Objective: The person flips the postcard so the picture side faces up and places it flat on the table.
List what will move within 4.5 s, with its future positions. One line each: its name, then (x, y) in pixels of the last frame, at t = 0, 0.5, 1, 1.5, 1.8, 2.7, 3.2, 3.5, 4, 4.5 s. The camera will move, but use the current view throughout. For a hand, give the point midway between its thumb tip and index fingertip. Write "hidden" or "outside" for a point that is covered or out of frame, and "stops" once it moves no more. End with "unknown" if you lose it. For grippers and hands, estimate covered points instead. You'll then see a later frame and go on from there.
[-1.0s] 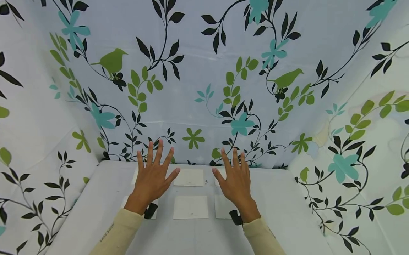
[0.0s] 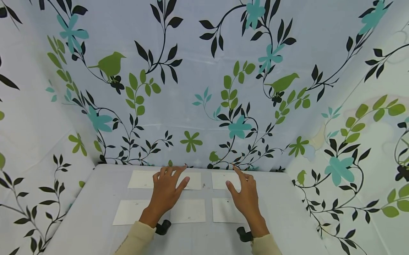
left hand: (185, 172) (198, 185) (204, 195) (208, 202) (210, 205) (212, 209) (212, 209) (212, 206) (211, 202) (211, 202)
right hand: (227, 174) (233, 183) (235, 190) (237, 200) (238, 205) (240, 208) (241, 210) (242, 208) stops

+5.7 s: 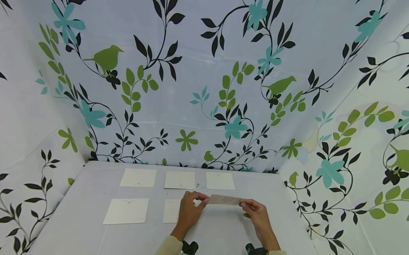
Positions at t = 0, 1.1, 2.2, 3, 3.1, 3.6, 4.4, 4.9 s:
cream postcard with red characters: (226, 200) (226, 203) (224, 209) stops
left hand: (205, 198) (205, 200) (205, 208) (204, 209) (204, 209) (201, 202) (186, 202) (173, 204)
right hand: (237, 202) (239, 201) (238, 207) (238, 209) (237, 209) (234, 205) (218, 202) (209, 205)

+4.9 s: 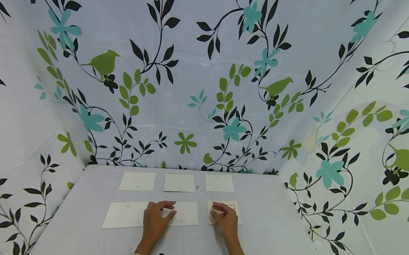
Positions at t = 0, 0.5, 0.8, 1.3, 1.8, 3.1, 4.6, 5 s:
left hand: (172, 207) (163, 210) (162, 212) (162, 213) (162, 213) (158, 207) (159, 203) (159, 203)
right hand: (209, 207) (201, 210) (197, 212) (193, 214) (195, 212) (194, 209) (195, 205) (196, 206)

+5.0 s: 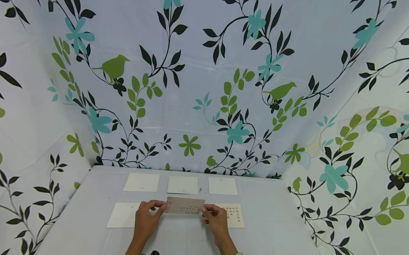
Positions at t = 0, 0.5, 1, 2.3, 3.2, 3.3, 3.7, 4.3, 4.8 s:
left hand: (163, 204) (162, 203) (163, 203) (164, 210) (163, 214) stops
right hand: (199, 207) (199, 207) (199, 206) (196, 211) (195, 214) (195, 214) (195, 216) stops

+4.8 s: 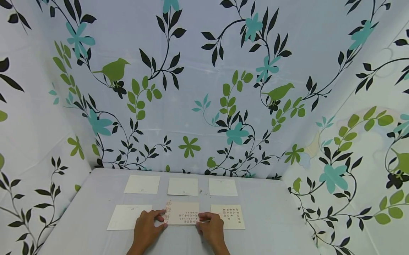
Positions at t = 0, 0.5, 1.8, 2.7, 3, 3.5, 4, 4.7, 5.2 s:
left hand: (163, 217) (163, 217) (150, 213) (141, 211) (138, 211) (131, 210) (121, 210) (113, 213) (111, 214)
right hand: (195, 220) (194, 219) (180, 217) (166, 218) (162, 218) (158, 219) (153, 220) (147, 221) (144, 222)

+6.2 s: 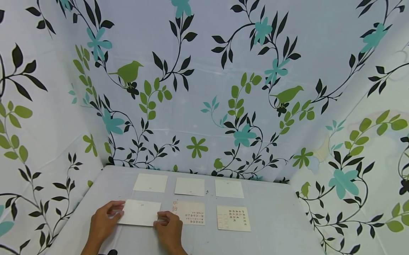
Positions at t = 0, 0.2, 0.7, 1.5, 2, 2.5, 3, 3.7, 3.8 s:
right hand: (153, 217) (155, 217) (156, 217) (155, 216) (157, 214) (157, 213) stops

